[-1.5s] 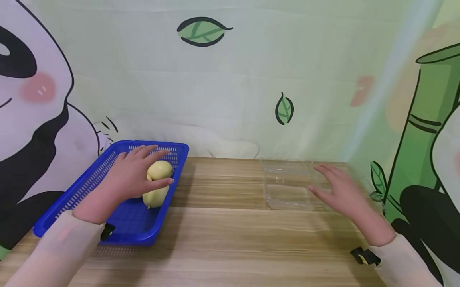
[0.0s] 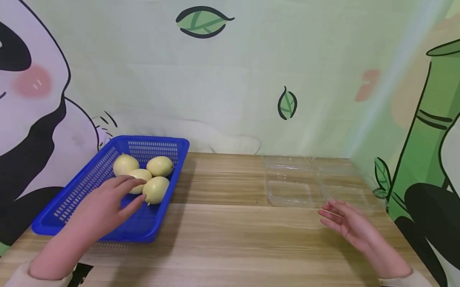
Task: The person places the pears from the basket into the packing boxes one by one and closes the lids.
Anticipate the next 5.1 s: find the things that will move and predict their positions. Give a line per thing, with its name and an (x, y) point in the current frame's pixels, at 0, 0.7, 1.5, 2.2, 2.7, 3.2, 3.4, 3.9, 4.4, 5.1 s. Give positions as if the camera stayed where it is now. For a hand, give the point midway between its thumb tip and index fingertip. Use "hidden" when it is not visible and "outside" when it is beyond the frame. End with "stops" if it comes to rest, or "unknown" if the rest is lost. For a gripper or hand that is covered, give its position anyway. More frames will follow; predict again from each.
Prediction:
clear plastic clamshell box: (290, 182) (290, 182) (290, 182) (290, 182) (290, 183) (289, 183) (287, 184) (277, 195) (271, 197) (263, 200)
left hand: (151, 188) (151, 191) (148, 192) (148, 193) (147, 194) (148, 196) (149, 198) (149, 199) (149, 200) (142, 193)
right hand: (317, 199) (312, 198) (307, 195) (307, 194) (305, 196) (304, 200) (302, 203) (295, 210) (289, 214) (281, 215)

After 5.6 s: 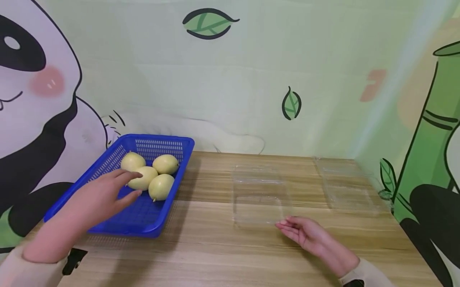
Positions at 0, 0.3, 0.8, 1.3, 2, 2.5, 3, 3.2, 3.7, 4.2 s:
left hand: (146, 183) (147, 171) (147, 159) (147, 156) (151, 169) (151, 171) stops
right hand: (277, 213) (275, 212) (274, 212) (274, 212) (271, 211) stops

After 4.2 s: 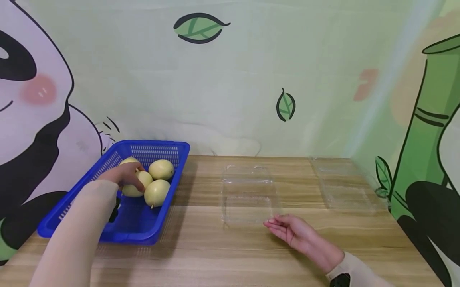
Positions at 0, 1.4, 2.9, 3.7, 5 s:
yellow pear: (137, 184) (139, 168) (168, 132) (199, 120) (242, 148)
left hand: (148, 179) (148, 163) (172, 127) (199, 116) (237, 142)

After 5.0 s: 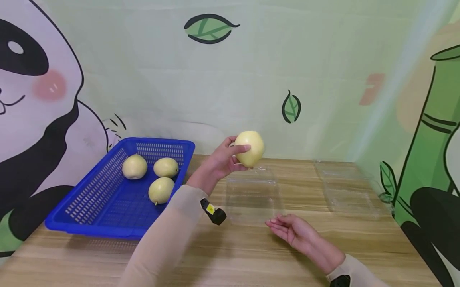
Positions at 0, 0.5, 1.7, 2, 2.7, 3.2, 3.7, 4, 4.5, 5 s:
yellow pear: (249, 148) (256, 166) (262, 193) (264, 197) (266, 200) stops
left hand: (243, 143) (251, 158) (258, 184) (260, 187) (261, 190) (262, 191) (261, 191) (260, 190) stops

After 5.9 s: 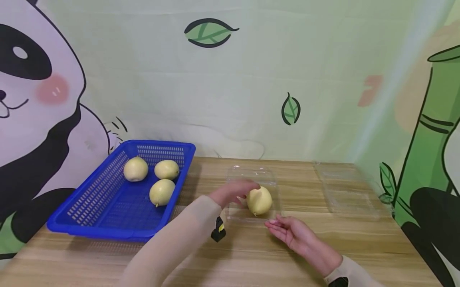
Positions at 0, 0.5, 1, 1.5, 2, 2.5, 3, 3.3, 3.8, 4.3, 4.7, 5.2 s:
yellow pear: (259, 200) (248, 199) stops
left hand: (254, 184) (246, 167) (236, 150) (217, 146) (189, 142) (172, 154) (168, 161) (167, 165) (165, 170) (166, 176) (168, 182) (171, 185)

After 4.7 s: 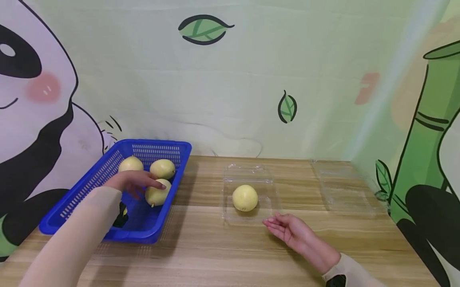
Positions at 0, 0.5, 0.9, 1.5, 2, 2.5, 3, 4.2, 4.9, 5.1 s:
yellow pear: (158, 192) (158, 192) (158, 193) (158, 193) (154, 188) (152, 180) (153, 165) (184, 146) (206, 149) (214, 150)
left hand: (164, 182) (167, 185) (166, 185) (166, 185) (162, 181) (160, 173) (159, 158) (187, 141) (207, 142) (215, 144)

